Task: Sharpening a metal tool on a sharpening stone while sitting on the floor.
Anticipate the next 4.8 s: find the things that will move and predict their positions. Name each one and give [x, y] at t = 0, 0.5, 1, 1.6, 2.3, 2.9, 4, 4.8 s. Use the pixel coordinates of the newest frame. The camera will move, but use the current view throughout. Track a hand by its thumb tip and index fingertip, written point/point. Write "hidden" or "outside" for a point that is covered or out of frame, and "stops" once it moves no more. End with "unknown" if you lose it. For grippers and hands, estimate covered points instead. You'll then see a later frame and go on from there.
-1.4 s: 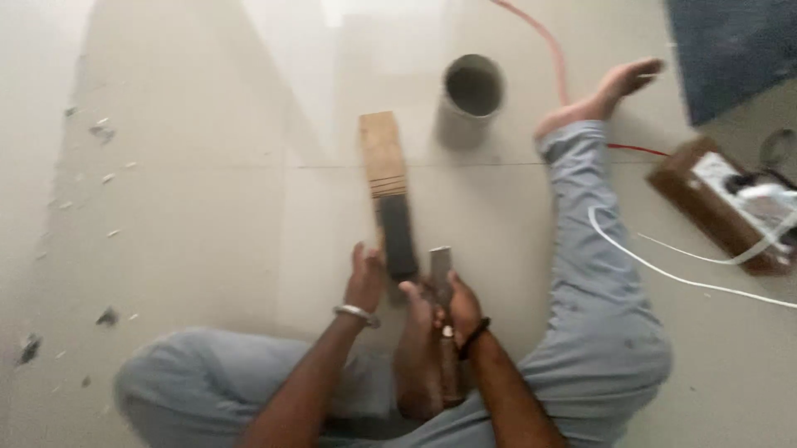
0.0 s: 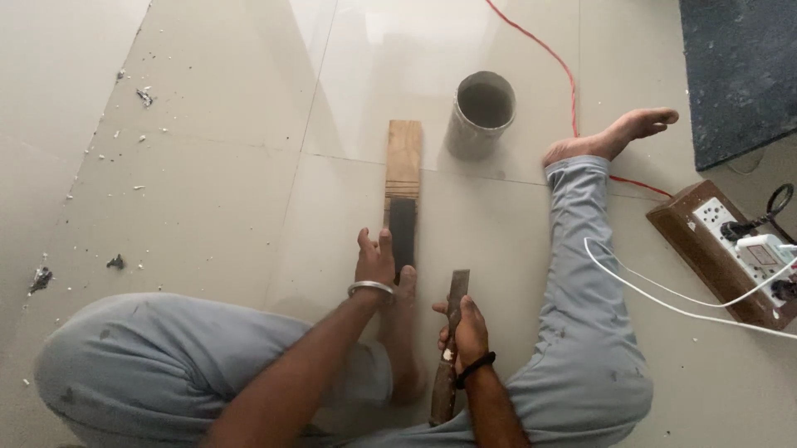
metal chisel with wooden handle: [452, 343] [464, 350] [479, 337] [470, 310] [464, 263] [459, 271] [454, 288] [443, 324]
dark sharpening stone on wooden base: [402, 204] [409, 198] [409, 198] [409, 198] [409, 198] [409, 198] [404, 227] [405, 224]
left hand: [382, 230]/[361, 231] [379, 244]/[352, 235] [392, 273]/[370, 246] [386, 268]/[370, 239] [409, 273]/[416, 238] [405, 285]/[408, 237] [395, 301]/[373, 256] [400, 331]/[406, 276]
right hand: [471, 298]/[451, 298] [494, 312]/[467, 311] [499, 310]/[486, 301] [477, 279]/[466, 284] [423, 255]/[426, 236] [428, 260]/[424, 246] [418, 278]/[431, 255] [411, 292]/[424, 276]

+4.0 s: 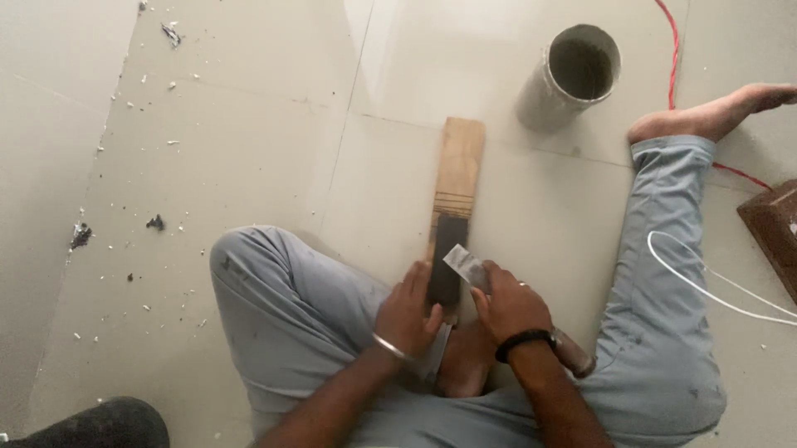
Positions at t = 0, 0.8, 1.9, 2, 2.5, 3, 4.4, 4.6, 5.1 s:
metal chisel with wooden handle: [517, 309] [498, 342] [501, 314] [505, 313] [479, 331] [502, 372] [510, 353] [505, 314] [498, 290]
dark sharpening stone on wooden base: [453, 218] [456, 193] stops
left hand: [445, 312]/[423, 259] [449, 341]/[457, 282] [448, 322]/[457, 262] [451, 320]/[459, 264] [450, 334]/[453, 291] [454, 387]/[465, 329] [444, 360]/[464, 307] [442, 324]/[463, 274] [447, 302]/[460, 256]
right hand: [476, 293]/[490, 265] [464, 305]/[478, 285] [467, 289]/[464, 262] [467, 293]/[465, 265] [459, 335]/[463, 297] [469, 384]/[472, 345] [466, 326]/[466, 296] [466, 294]/[466, 267] [477, 271]/[487, 244]

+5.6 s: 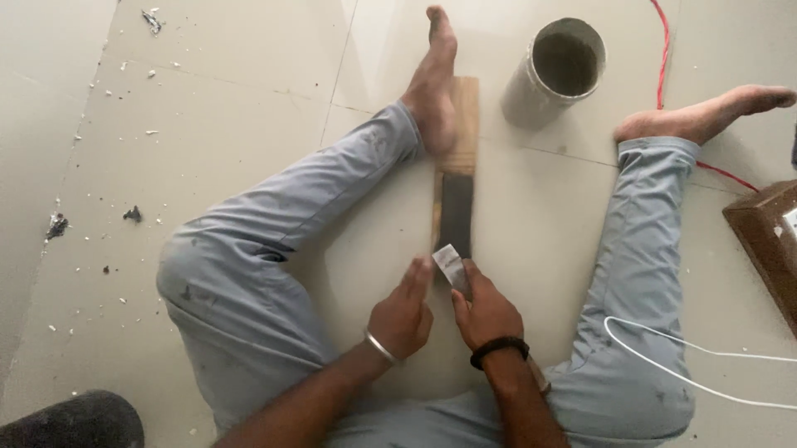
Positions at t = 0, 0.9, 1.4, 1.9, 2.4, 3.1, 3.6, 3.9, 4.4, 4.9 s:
metal chisel with wooden handle: [488, 317] [476, 305] [503, 281] [494, 253] [497, 254] [489, 259] [491, 268] [493, 277] [497, 292] [501, 306]
left hand: [420, 306]/[411, 256] [421, 296]/[414, 246] [443, 277]/[454, 230] [447, 266]/[447, 207] [447, 262]/[447, 204] [446, 181]/[444, 129] [452, 91]/[441, 7] [519, 8]/outside [520, 161]/[542, 82] [458, 301]/[458, 240]
right hand: [455, 288]/[470, 258] [452, 274]/[470, 251] [460, 258]/[465, 235] [455, 232]/[462, 216] [454, 234]/[460, 211] [456, 231]/[464, 219] [496, 208]/[509, 192] [627, 156]/[719, 128] [634, 136]/[693, 134] [462, 271]/[471, 250]

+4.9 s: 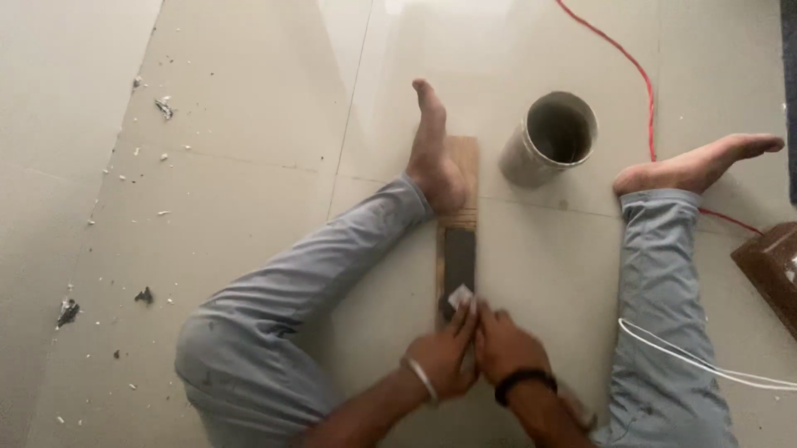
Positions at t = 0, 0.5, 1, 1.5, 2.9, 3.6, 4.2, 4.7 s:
metal chisel with wooden handle: [519, 357] [519, 373] [513, 367] [520, 375] [527, 307] [519, 354] [505, 368] [505, 368]
left hand: [476, 355]/[469, 293] [465, 371]/[467, 302] [455, 366]/[464, 303] [457, 354]/[473, 299] [469, 317]/[476, 262] [468, 357]/[468, 291] [458, 377]/[456, 308] [457, 390]/[456, 322]
right hand: [476, 323]/[482, 301] [475, 330]/[482, 304] [472, 330]/[478, 307] [481, 325]/[487, 302] [484, 289]/[491, 276] [479, 321]/[475, 291] [480, 346]/[469, 304] [474, 349]/[467, 315]

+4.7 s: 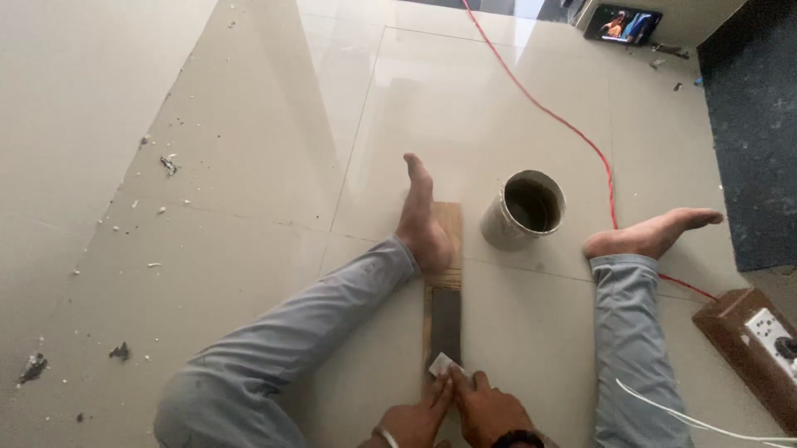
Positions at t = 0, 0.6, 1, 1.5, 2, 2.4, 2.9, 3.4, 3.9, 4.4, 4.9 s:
metal chisel with wooden handle: [492, 409] [511, 392] [498, 386] [495, 347] [500, 347] [514, 355] [502, 355] [500, 389] [501, 397] [501, 393] [495, 399]
left hand: [445, 434]/[444, 363] [450, 419]/[444, 349] [442, 405]/[442, 334] [447, 362]/[445, 304] [453, 376]/[444, 313] [458, 378]/[459, 322] [458, 367]/[461, 314] [472, 407]/[460, 331] [478, 406]/[463, 328] [472, 406]/[457, 327] [479, 321]/[456, 253]
right hand: [461, 390]/[454, 356] [467, 375]/[459, 343] [460, 362]/[454, 332] [458, 326]/[459, 304] [460, 332]/[458, 307] [471, 342]/[469, 319] [468, 337]/[475, 312] [463, 353]/[472, 346] [467, 353]/[473, 346] [463, 349]/[470, 348] [466, 362]/[471, 355]

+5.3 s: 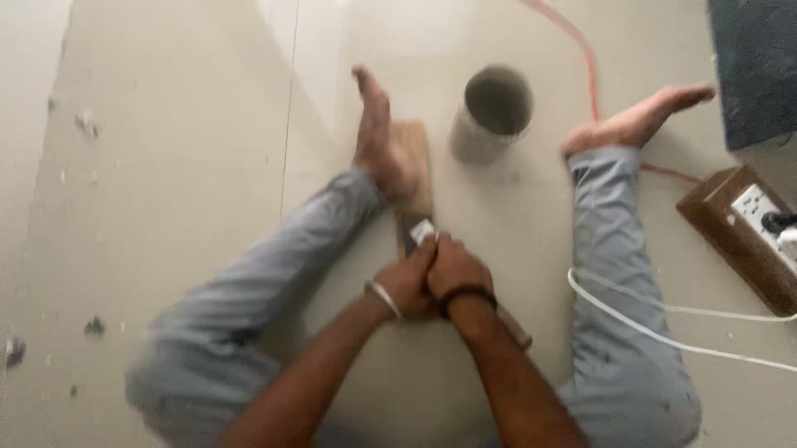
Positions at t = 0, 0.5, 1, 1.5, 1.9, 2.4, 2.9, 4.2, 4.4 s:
metal chisel with wooden handle: [471, 286] [459, 274] [469, 312] [466, 337] [477, 366] [474, 355] [466, 359] [435, 297] [436, 299]
left hand: [449, 287]/[425, 216] [437, 304]/[418, 231] [440, 340]/[425, 266] [438, 365]/[420, 283] [444, 378]/[435, 295] [434, 155]/[391, 99] [416, 141]/[371, 74] [358, 83]/[402, 104] [351, 78]/[404, 102]
right hand: [439, 266]/[444, 266] [424, 263]/[434, 255] [430, 293]/[439, 283] [425, 314]/[436, 296] [440, 322]/[449, 304] [450, 318]/[456, 295] [468, 254]/[494, 222] [658, 83]/[723, 94] [582, 191]/[562, 177]

